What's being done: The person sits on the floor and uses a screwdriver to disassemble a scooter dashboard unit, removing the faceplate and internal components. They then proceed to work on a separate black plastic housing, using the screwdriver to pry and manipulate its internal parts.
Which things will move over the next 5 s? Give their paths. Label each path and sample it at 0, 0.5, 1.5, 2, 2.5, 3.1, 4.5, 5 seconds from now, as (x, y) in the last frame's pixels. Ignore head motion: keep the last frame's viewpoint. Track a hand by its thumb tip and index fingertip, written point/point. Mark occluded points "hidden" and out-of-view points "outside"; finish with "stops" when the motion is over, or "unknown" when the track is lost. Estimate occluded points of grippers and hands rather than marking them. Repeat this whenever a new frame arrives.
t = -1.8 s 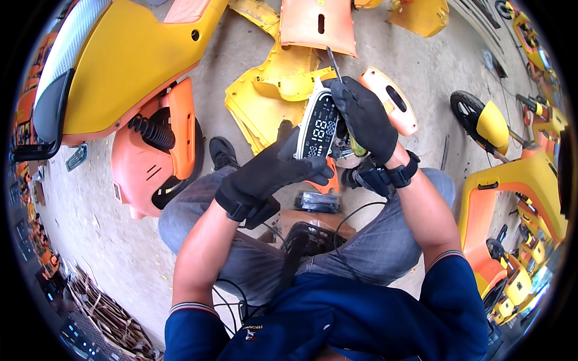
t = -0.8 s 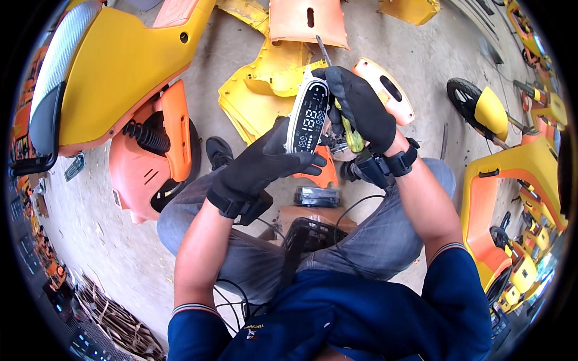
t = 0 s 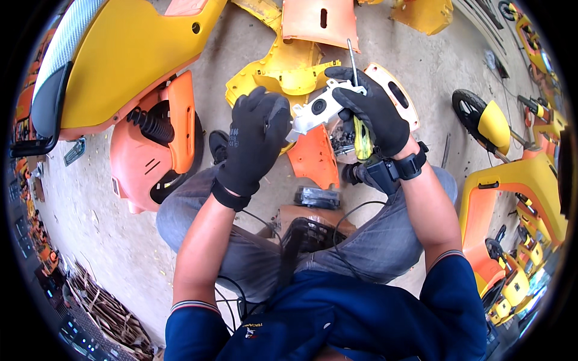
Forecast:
white dashboard display unit: (322, 106) (287, 90) (226, 83) (229, 83) (243, 82) (287, 97) (303, 113) (309, 128)
black oval dashboard cover: hidden hidden hidden hidden (305, 88) (314, 97) (310, 119) (312, 133)
yellow-handled screwdriver: (359, 117) (348, 121) (293, 136) (306, 119) (330, 91) (337, 113) (343, 137) (358, 122)
left hand: (289, 119)/(279, 93) (291, 119)/(292, 101) (202, 78)/(237, 67) (199, 83)/(239, 71) (219, 80)/(254, 70) (273, 90)/(294, 92) (298, 99)/(323, 97) (317, 136)/(326, 117)
right hand: (336, 93)/(329, 78) (333, 86)/(320, 89) (287, 143)/(288, 137) (284, 138)/(287, 129) (313, 99)/(314, 90) (321, 113)/(327, 102) (316, 130)/(321, 120) (331, 106)/(332, 95)

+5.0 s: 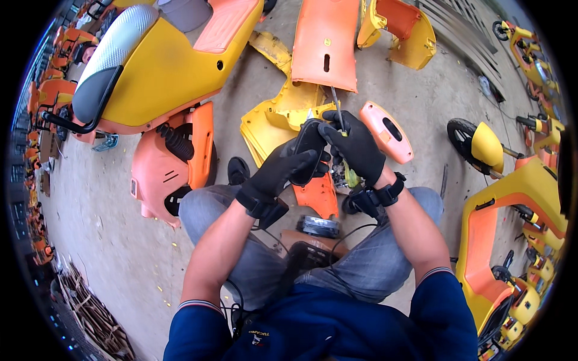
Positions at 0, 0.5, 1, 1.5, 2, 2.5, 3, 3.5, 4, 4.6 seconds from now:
white dashboard display unit: (305, 147) (308, 159) (315, 179) (313, 199) (307, 194) (313, 195) (300, 183) (301, 180) (301, 182) (301, 186)
black oval dashboard cover: (308, 152) (310, 163) (316, 184) (314, 205) (309, 201) (314, 201) (304, 186) (303, 180) (304, 183) (304, 188)
yellow-handled screwdriver: (345, 143) (345, 155) (354, 187) (352, 207) (344, 200) (348, 204) (345, 195) (337, 205) (338, 205) (338, 210)
left hand: (311, 152)/(320, 140) (317, 170)/(324, 161) (321, 195)/(326, 186) (318, 216)/(323, 200) (312, 212)/(319, 201) (313, 201)/(322, 189) (306, 185)/(310, 172) (301, 178)/(306, 166) (298, 177)/(305, 170) (299, 181)/(305, 176)
right hand: (322, 129)/(325, 122) (322, 142)/(317, 146) (330, 170)/(325, 170) (329, 204)/(322, 192) (321, 195)/(314, 184) (325, 189)/(320, 182) (327, 181)/(320, 177) (315, 205)/(314, 191) (315, 203)/(315, 195) (315, 200)/(315, 199)

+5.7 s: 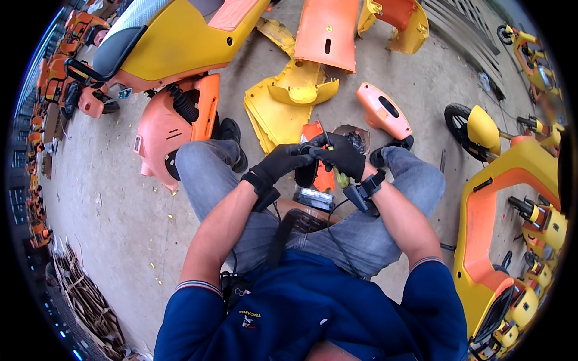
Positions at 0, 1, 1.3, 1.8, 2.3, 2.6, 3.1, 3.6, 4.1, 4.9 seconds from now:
black oval dashboard cover: (307, 164) (309, 156) (309, 155) (317, 142) (316, 141) (316, 142) (315, 142) (315, 140) (306, 155) (307, 156)
yellow-handled screwdriver: (332, 157) (337, 156) (337, 156) (346, 149) (345, 150) (344, 151) (343, 150) (342, 152) (333, 157) (339, 155)
right hand: (313, 152)/(312, 148) (317, 144)/(312, 143) (317, 144)/(313, 143) (329, 132)/(326, 132) (330, 130)/(329, 135) (329, 131)/(328, 136) (327, 132)/(325, 135) (323, 139)/(321, 139) (313, 153)/(309, 149) (318, 145)/(314, 144)

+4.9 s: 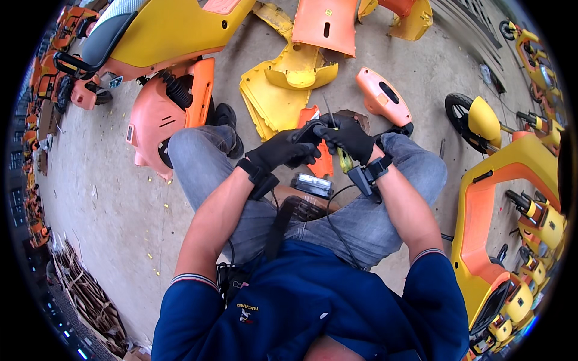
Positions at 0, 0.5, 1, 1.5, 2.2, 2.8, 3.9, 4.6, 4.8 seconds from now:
white dashboard display unit: hidden hidden hidden hidden (304, 136) (273, 78) (276, 83) stops
black oval dashboard cover: (305, 142) (305, 142) (304, 140) (304, 140) (304, 138) (273, 80) (278, 85) stops
yellow-handled screwdriver: (339, 141) (337, 140) (339, 138) (337, 141) (341, 138) (367, 124) (333, 148) (334, 155) (334, 157)
left hand: (314, 146)/(317, 143) (314, 146)/(317, 143) (312, 142)/(316, 141) (312, 142)/(317, 139) (311, 139)/(316, 137) (280, 77)/(287, 75) (285, 83)/(290, 84) stops
right hand: (317, 130)/(313, 129) (317, 128)/(313, 128) (320, 125)/(316, 126) (315, 131)/(312, 128) (322, 123)/(317, 121) (363, 101)/(359, 104) (330, 131)/(328, 136) (334, 143)/(337, 142) (332, 137)/(330, 141)

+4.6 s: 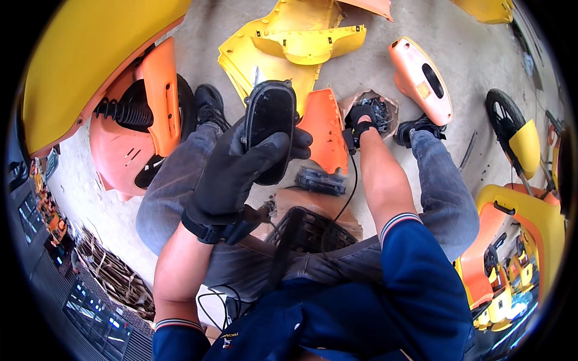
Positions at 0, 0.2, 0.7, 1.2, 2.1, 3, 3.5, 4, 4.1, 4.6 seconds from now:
white dashboard display unit: (266, 126) (259, 129) (255, 122) (256, 126) (265, 125) (264, 110) (304, 130) (312, 133) stops
black oval dashboard cover: (270, 130) (263, 132) (259, 125) (259, 128) (268, 129) (268, 113) (308, 133) (315, 137) stops
yellow-handled screwdriver: (349, 137) (349, 139) (354, 132) (325, 154) (331, 156) (348, 125) (385, 162) (392, 129) (388, 129) (388, 137)
left hand: (281, 136)/(292, 119) (277, 137)/(287, 119) (269, 123)/(281, 111) (270, 128)/(280, 108) (278, 131)/(287, 115) (277, 120)/(288, 106) (317, 155)/(324, 128) (323, 161)/(329, 131) (323, 161)/(329, 128) (317, 160)/(327, 128)
right hand: (350, 120)/(354, 117) (348, 113)/(345, 117) (337, 113)/(333, 117) (321, 155)/(325, 154) (330, 150)/(329, 149) (320, 98)/(320, 95) (355, 131)/(353, 114) (356, 130)/(358, 108) (356, 131)/(359, 107) (354, 138)/(359, 109)

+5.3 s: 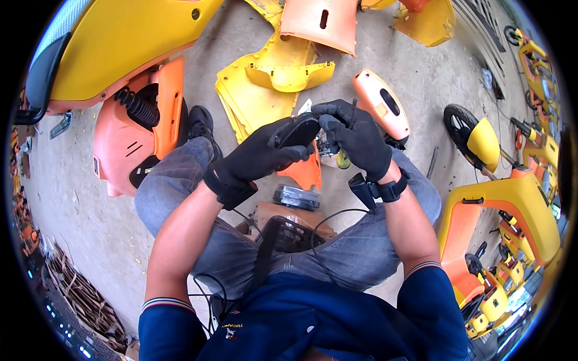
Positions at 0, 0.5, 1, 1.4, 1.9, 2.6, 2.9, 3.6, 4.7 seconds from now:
white dashboard display unit: (295, 129) (290, 135) (287, 136) (288, 134) (277, 136) (282, 143) (279, 139) (260, 103) (238, 87)
black oval dashboard cover: (297, 133) (292, 140) (289, 140) (291, 137) (280, 139) (283, 148) (282, 144) (266, 105) (246, 90)
yellow-handled screwdriver: (347, 143) (338, 147) (338, 128) (337, 129) (348, 136) (317, 98) (304, 104) (330, 81) (320, 99)
left hand: (304, 153)/(312, 129) (304, 157)/(307, 146) (304, 151)/(304, 146) (302, 149)/(302, 144) (301, 137)/(306, 121) (303, 144)/(312, 130) (300, 139)/(307, 127) (284, 117)/(284, 92) (259, 98)/(255, 73)
right hand: (323, 122)/(315, 114) (311, 130)/(306, 123) (310, 131)/(312, 127) (310, 132)/(311, 127) (337, 104)/(328, 106) (319, 112)/(306, 106) (310, 123)/(303, 126) (342, 99)/(331, 98) (345, 124)/(343, 99)

